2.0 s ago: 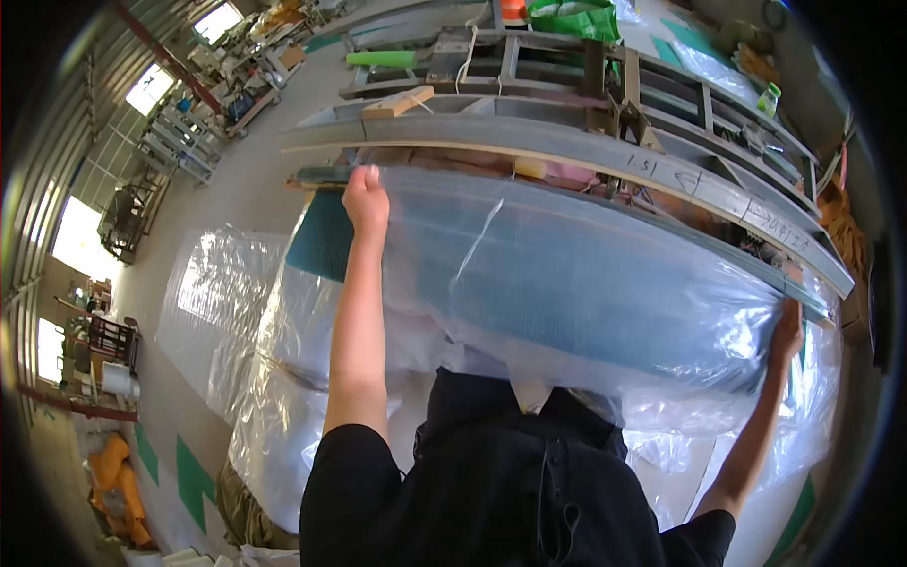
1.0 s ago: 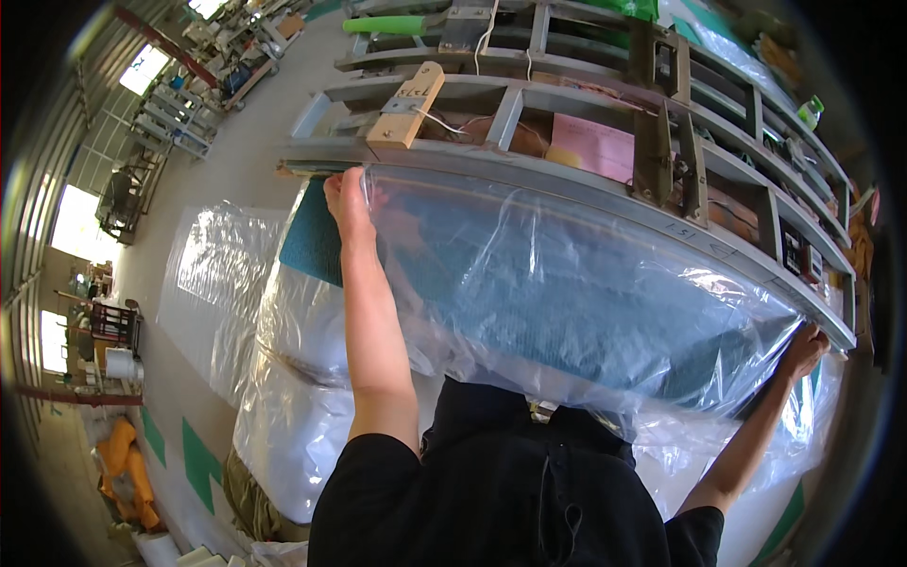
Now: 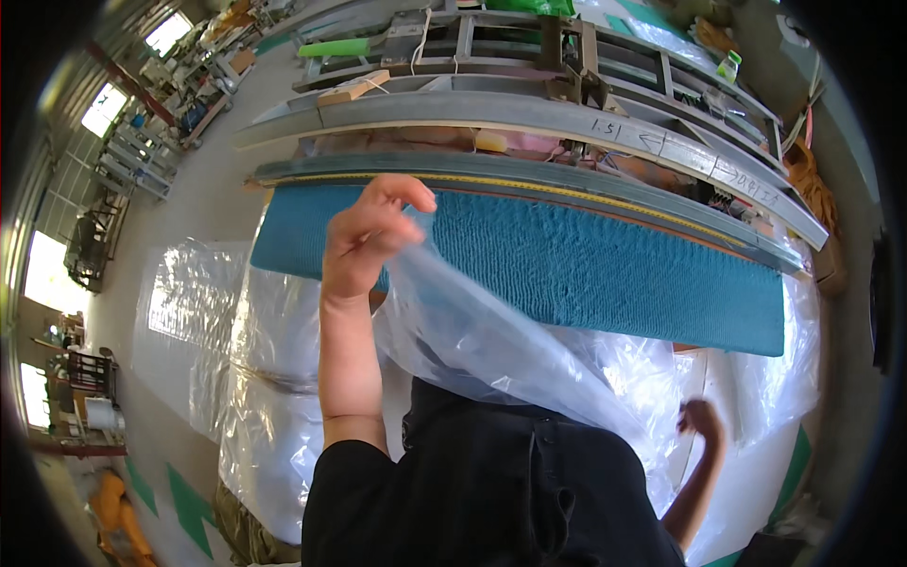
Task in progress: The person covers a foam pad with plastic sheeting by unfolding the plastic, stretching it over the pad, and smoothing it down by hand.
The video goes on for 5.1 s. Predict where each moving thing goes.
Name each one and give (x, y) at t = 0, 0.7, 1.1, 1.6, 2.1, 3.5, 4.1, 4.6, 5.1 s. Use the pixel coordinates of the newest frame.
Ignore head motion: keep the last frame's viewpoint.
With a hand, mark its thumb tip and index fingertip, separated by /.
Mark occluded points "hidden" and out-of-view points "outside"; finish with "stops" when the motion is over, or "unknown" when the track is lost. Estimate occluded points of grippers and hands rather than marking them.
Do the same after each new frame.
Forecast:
clear plastic sheet: (517, 354) (424, 358) (417, 326) (448, 330) (527, 351) (593, 384) (542, 368) (569, 372) (620, 350)
left hand: (408, 228)/(423, 226) (264, 382)/(279, 337) (336, 256)/(342, 244) (361, 231)/(366, 235) (208, 317)/(200, 315) (375, 298)/(377, 299) (340, 289)/(337, 293) (328, 293)/(331, 288) (347, 284)/(344, 301)
right hand: (681, 411)/(678, 419) (395, 231)/(392, 244) (376, 183)/(380, 184) (407, 210)/(409, 209) (822, 325)/(827, 316) (801, 445)/(801, 445) (658, 481)/(660, 476) (667, 365)/(658, 362) (745, 333)/(733, 330)

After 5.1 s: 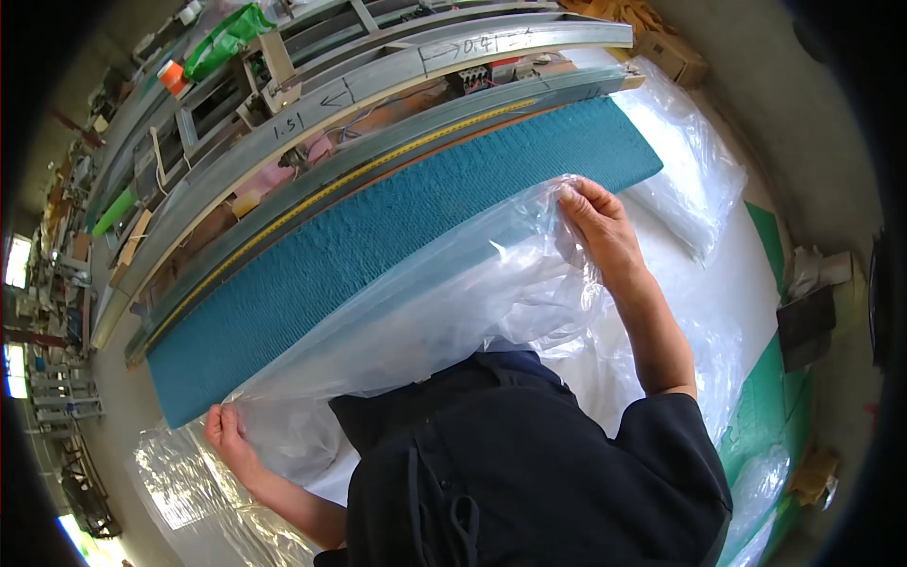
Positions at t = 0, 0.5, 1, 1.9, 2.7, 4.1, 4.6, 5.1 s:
clear plastic sheet: (439, 305) (461, 289) (442, 294) (403, 330) (373, 331) (437, 289) (431, 292) (434, 296)
left hand: (223, 404)/(231, 417) (240, 365)/(246, 390) (232, 378)/(238, 400) (420, 338)/(445, 361) (322, 354)/(338, 358) (379, 239)/(395, 248) (395, 246)/(403, 251) (398, 252)/(408, 262)
right hand: (566, 186)/(551, 192) (604, 176)/(593, 187) (588, 173)/(583, 187) (476, 263)/(479, 253) (386, 261)/(395, 265) (495, 327)/(519, 306) (456, 256)/(454, 276) (466, 254)/(467, 278)

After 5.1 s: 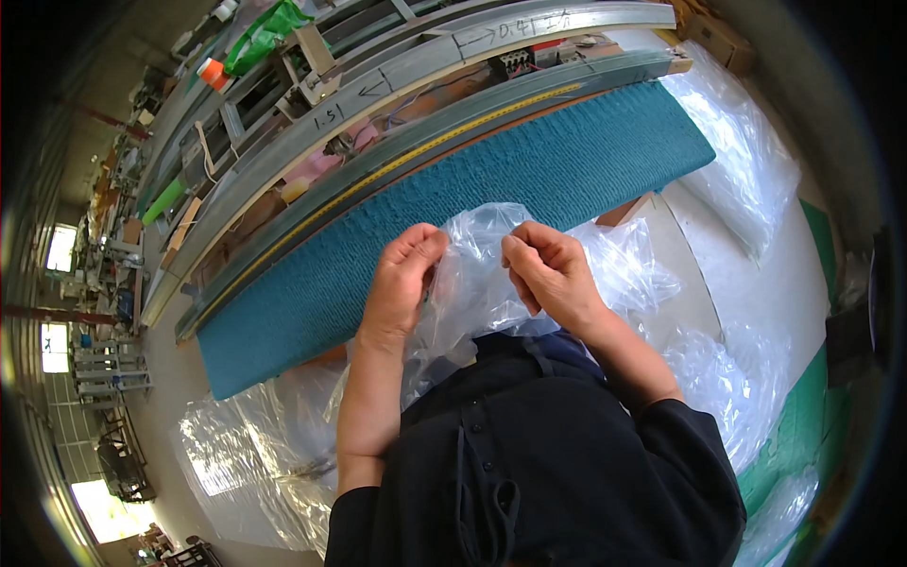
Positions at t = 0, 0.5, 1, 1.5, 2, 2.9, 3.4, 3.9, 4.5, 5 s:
clear plastic sheet: (475, 283) (474, 280) (497, 295) (495, 257) (456, 292) (483, 284) (206, 323) (411, 251) (380, 268) (376, 263)
left hand: (441, 238)/(450, 249) (433, 250)/(423, 251) (437, 282)/(434, 297) (367, 377)/(361, 376) (330, 356)/(327, 357) (360, 373)/(358, 370) (106, 470)/(100, 446) (217, 296)/(227, 301) stops
right hand: (507, 242)/(508, 266) (515, 246)/(515, 273) (490, 212)/(481, 194) (568, 114)/(559, 132) (571, 128)/(567, 142) (665, 60)/(650, 54) outside (552, 87)/(558, 85) (524, 84)/(527, 83) (549, 88)/(563, 94)

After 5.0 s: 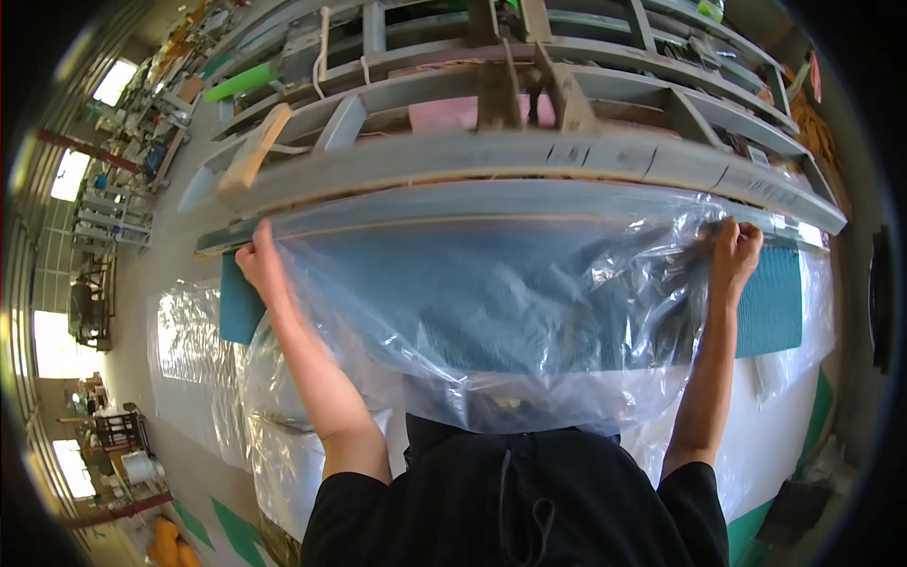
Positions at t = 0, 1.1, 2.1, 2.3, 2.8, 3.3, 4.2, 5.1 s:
clear plastic sheet: (496, 305) (557, 368) (605, 342) (589, 336) (513, 375) (456, 415) (461, 353) (512, 443)
left hand: (261, 226)/(263, 237) (198, 324)/(211, 340) (376, 264)/(370, 255) (428, 297)/(425, 287) (320, 277)/(315, 276) (241, 336)/(252, 338) (365, 383)/(354, 379) (257, 418)/(248, 407)
right hand: (730, 215)/(734, 225) (743, 297)/(740, 275) (853, 319)/(862, 303) unknown

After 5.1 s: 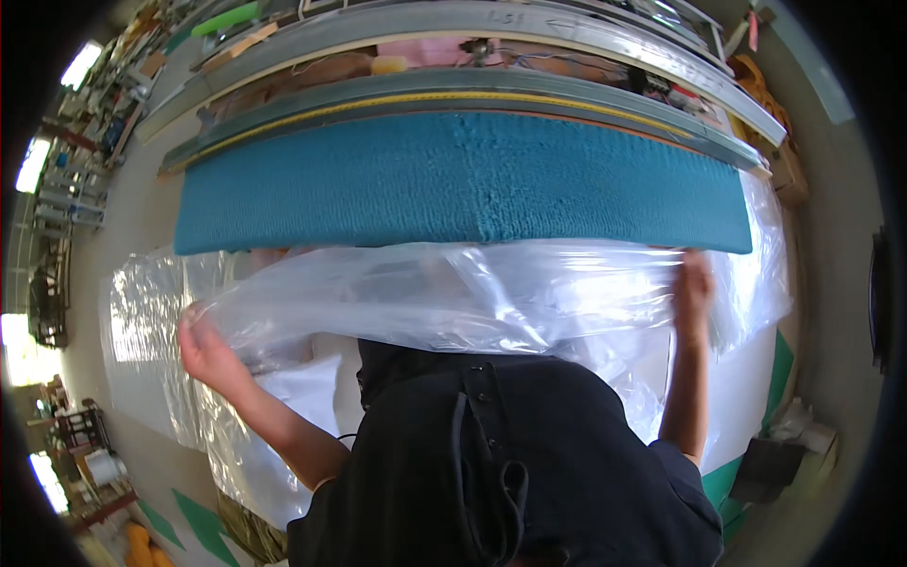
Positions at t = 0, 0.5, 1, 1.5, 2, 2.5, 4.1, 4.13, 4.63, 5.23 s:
clear plastic sheet: (468, 298) (486, 237) (466, 256) (448, 271) (508, 191) (505, 247) (488, 273) (490, 274) (483, 271) (488, 256)
left hand: (204, 313)/(196, 303) (274, 185)/(269, 191) (236, 238)/(246, 234) (274, 294)/(284, 291) (175, 232)/(177, 232) (260, 242)/(252, 249) (281, 286)/(278, 290) (279, 286)/(278, 291) (260, 296)/(253, 294) (305, 300)/(294, 286)
right hand: (681, 256)/(672, 260) (656, 182)/(666, 183) (677, 295)/(675, 304) (572, 265)/(568, 248) (802, 285)/(804, 277) (716, 198)/(716, 196) (402, 196)/(404, 196) (403, 189)/(403, 190) (401, 141)/(415, 145) (446, 128)/(439, 131)

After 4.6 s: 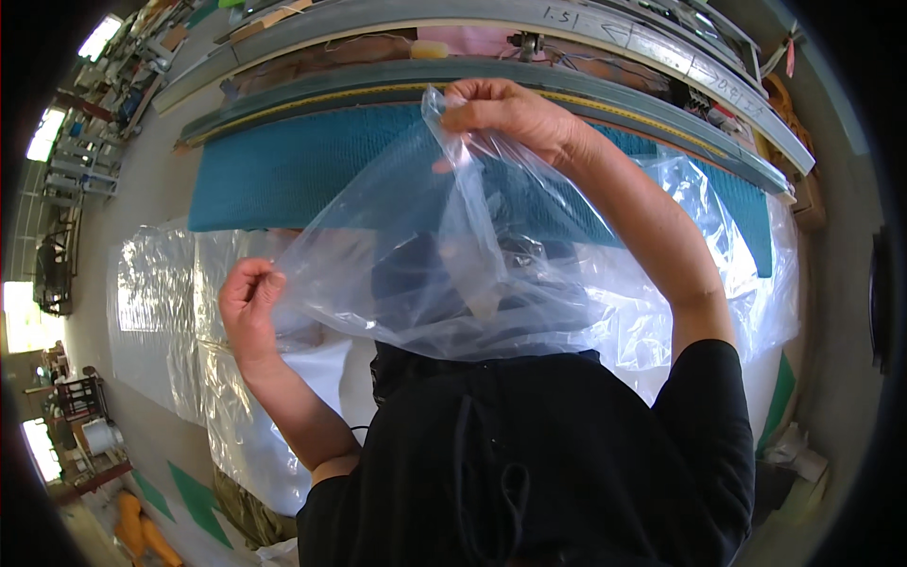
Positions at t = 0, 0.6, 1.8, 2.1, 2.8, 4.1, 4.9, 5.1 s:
clear plastic sheet: (510, 262) (497, 254) (496, 243) (475, 286) (583, 275) stops
clear plastic sheet: (234, 369) (234, 369) (250, 359) (234, 358) (183, 353) (224, 333) (404, 247) (440, 232)
left hand: (277, 275)/(270, 273) (322, 280)/(312, 265) (262, 396)/(267, 397) (226, 407)/(241, 404) (230, 257)/(239, 265) (156, 278)/(159, 271) (256, 163)/(236, 164) (241, 168)/(225, 167)
right hand: (445, 121)/(460, 127) (492, 112)/(482, 115) (483, 138)/(486, 136) (423, 304)/(422, 299) (249, 244)/(258, 240) (294, 298)/(302, 298) (750, 208)/(754, 208) (757, 212)/(758, 210)

